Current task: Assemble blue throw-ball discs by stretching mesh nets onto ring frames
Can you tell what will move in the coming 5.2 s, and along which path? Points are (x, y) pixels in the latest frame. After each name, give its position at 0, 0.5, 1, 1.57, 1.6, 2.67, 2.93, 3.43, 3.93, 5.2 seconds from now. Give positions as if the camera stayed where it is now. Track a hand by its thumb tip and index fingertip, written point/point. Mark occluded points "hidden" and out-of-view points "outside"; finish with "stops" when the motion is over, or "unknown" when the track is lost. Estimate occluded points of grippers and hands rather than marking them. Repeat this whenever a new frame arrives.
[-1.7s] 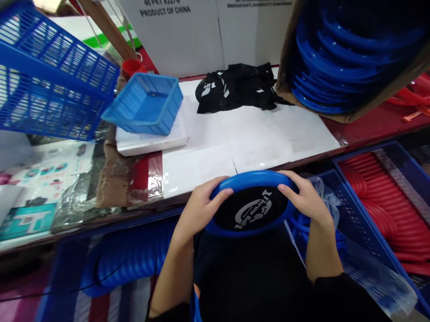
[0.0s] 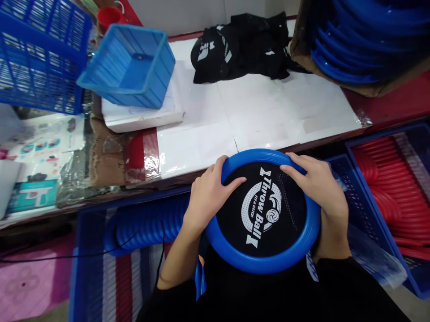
blue throw-ball disc with black mesh: (262, 211) (259, 178) (130, 256) (106, 270) (121, 267) (179, 260) (173, 253) hidden hidden hidden
blue plastic ring frame: hidden hidden hidden hidden hidden hidden hidden hidden (319, 193) (248, 132)
left hand: (243, 176)/(228, 158) (222, 203)/(210, 181) outside/(105, 257) (107, 288)/(101, 282) (124, 285)/(118, 276) (188, 250)/(193, 249) (198, 215)/(198, 214) (197, 181)/(195, 184) (242, 153)/(242, 154) (222, 92)/(222, 91)
right hand: (281, 165)/(280, 154) (299, 165)/(300, 156) (218, 238)/(202, 213) (169, 224)/(157, 222) (174, 224)/(164, 222) (274, 182)/(276, 178) unknown

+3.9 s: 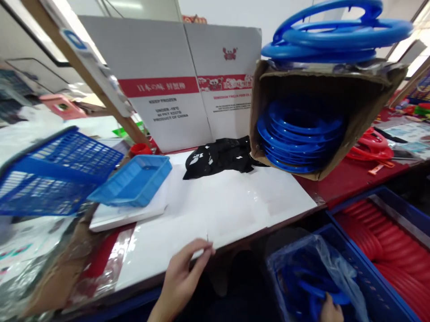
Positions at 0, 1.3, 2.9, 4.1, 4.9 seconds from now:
blue plastic ring frame: (320, 286) (218, 223) (210, 221) (220, 224) (211, 231)
black Throw Ball mesh net: (200, 161) (199, 160) (198, 207) (159, 195) (160, 204)
left hand: (207, 251)/(210, 249) (202, 188)/(204, 185) unknown
right hand: (320, 274)/(318, 283) (205, 166)/(199, 163) (210, 181)/(206, 186) (229, 178)/(230, 175) (229, 183)/(227, 175)

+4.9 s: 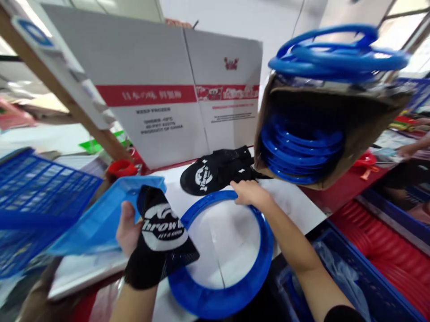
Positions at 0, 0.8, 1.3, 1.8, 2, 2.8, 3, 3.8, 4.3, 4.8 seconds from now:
blue plastic ring frame: (220, 255) (221, 237) (221, 237) (221, 237) (221, 237) (223, 237) (223, 245) stops
black Throw Ball mesh net: (161, 234) (193, 213) (230, 231) (221, 234) (221, 234) (221, 232) (223, 233) (224, 236) (225, 240) (222, 240)
left hand: (124, 197)/(155, 188) (181, 192)/(183, 192) (217, 219)/(220, 210) (203, 231)/(203, 222) (210, 216)/(206, 210) (230, 249)/(224, 208) (233, 249)/(226, 209) (215, 215)/(215, 208) (213, 219)/(214, 217) (213, 212)/(215, 204)
right hand: (238, 198)/(232, 188) (216, 221)/(206, 210) (237, 200)/(234, 195) (242, 206)/(228, 205) (240, 204)/(227, 206) (228, 195)/(222, 191) (222, 197)/(216, 194) (226, 198)/(213, 196) (220, 206)/(219, 208) (218, 210)/(220, 212)

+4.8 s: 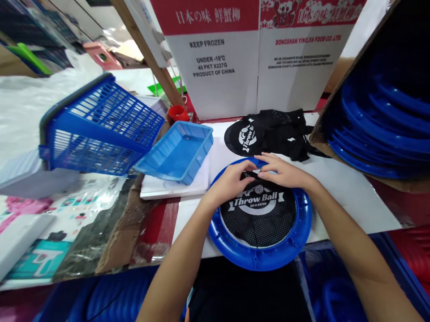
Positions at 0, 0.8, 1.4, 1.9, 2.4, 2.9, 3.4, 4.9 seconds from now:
blue plastic ring frame: (259, 213) (259, 213) (257, 214) (257, 214) (256, 211) (259, 213) (258, 224) (263, 218)
black Throw Ball mesh net: (257, 206) (256, 204) (254, 201) (254, 201) (254, 196) (255, 201) (257, 206) (263, 215)
left hand: (252, 178)/(256, 171) (251, 173)/(256, 164) (249, 170)/(253, 167) (249, 170)/(252, 166) (241, 178)/(246, 168) (255, 226)/(258, 230) (257, 234)/(266, 229) (256, 258)/(260, 264)
right hand: (257, 177)/(258, 180) (257, 165)/(258, 168) (257, 162)/(257, 164) (258, 161)/(258, 163) (270, 169)/(263, 165) (270, 232)/(266, 222) (268, 230)/(261, 230) (283, 261)/(275, 268)

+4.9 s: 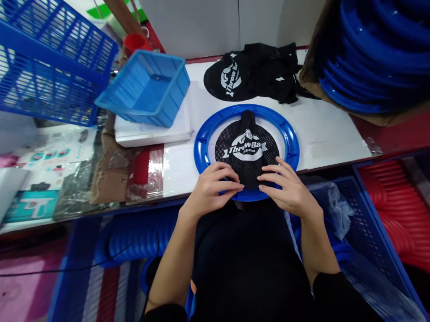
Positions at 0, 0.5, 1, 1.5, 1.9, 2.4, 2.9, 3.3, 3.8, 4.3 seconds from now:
blue plastic ring frame: (247, 152) (249, 153) (250, 154) (247, 153) (248, 155) (248, 154) (249, 157) (263, 173) (262, 179) (260, 175)
black Throw Ball mesh net: (247, 150) (248, 152) (248, 152) (246, 152) (247, 154) (247, 152) (249, 152) (257, 166) (258, 166) (255, 163)
left hand: (241, 185)/(245, 189) (239, 186)/(241, 193) (238, 187)/(240, 194) (238, 188)/(241, 196) (239, 187)/(241, 195) (238, 187)/(242, 194) (241, 165)/(239, 168) (245, 155)/(244, 152) (247, 136)/(242, 135) (245, 129)/(244, 130)
right hand: (266, 186)/(259, 191) (263, 188)/(259, 193) (260, 195)/(255, 198) (252, 192)/(247, 197) (253, 192)/(245, 196) (253, 192)/(246, 194) (257, 202)/(254, 197) (269, 211)/(257, 210) (254, 139)/(255, 141) (251, 130)/(253, 131)

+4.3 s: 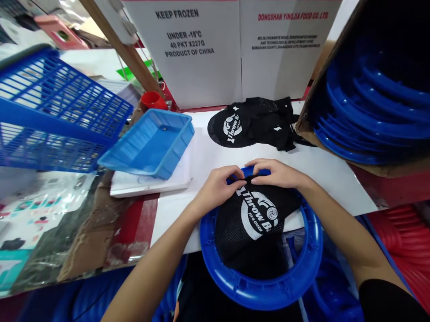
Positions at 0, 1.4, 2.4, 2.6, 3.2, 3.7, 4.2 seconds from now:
blue plastic ring frame: (261, 235) (258, 235) (257, 234) (257, 234) (258, 235) (254, 230) (243, 207)
black Throw Ball mesh net: (255, 219) (253, 216) (253, 216) (252, 216) (252, 216) (252, 215) (245, 199)
left hand: (245, 181)/(244, 182) (237, 176)/(246, 178) (237, 175)/(243, 175) (237, 174)/(240, 175) (235, 177)/(234, 169) (241, 178)/(244, 177) (222, 172)/(221, 175)
right hand: (251, 181)/(253, 181) (251, 171)/(252, 175) (243, 174)/(242, 174) (241, 173)/(241, 174) (241, 175)/(241, 176) (281, 169)/(282, 174) (276, 197)/(274, 188)

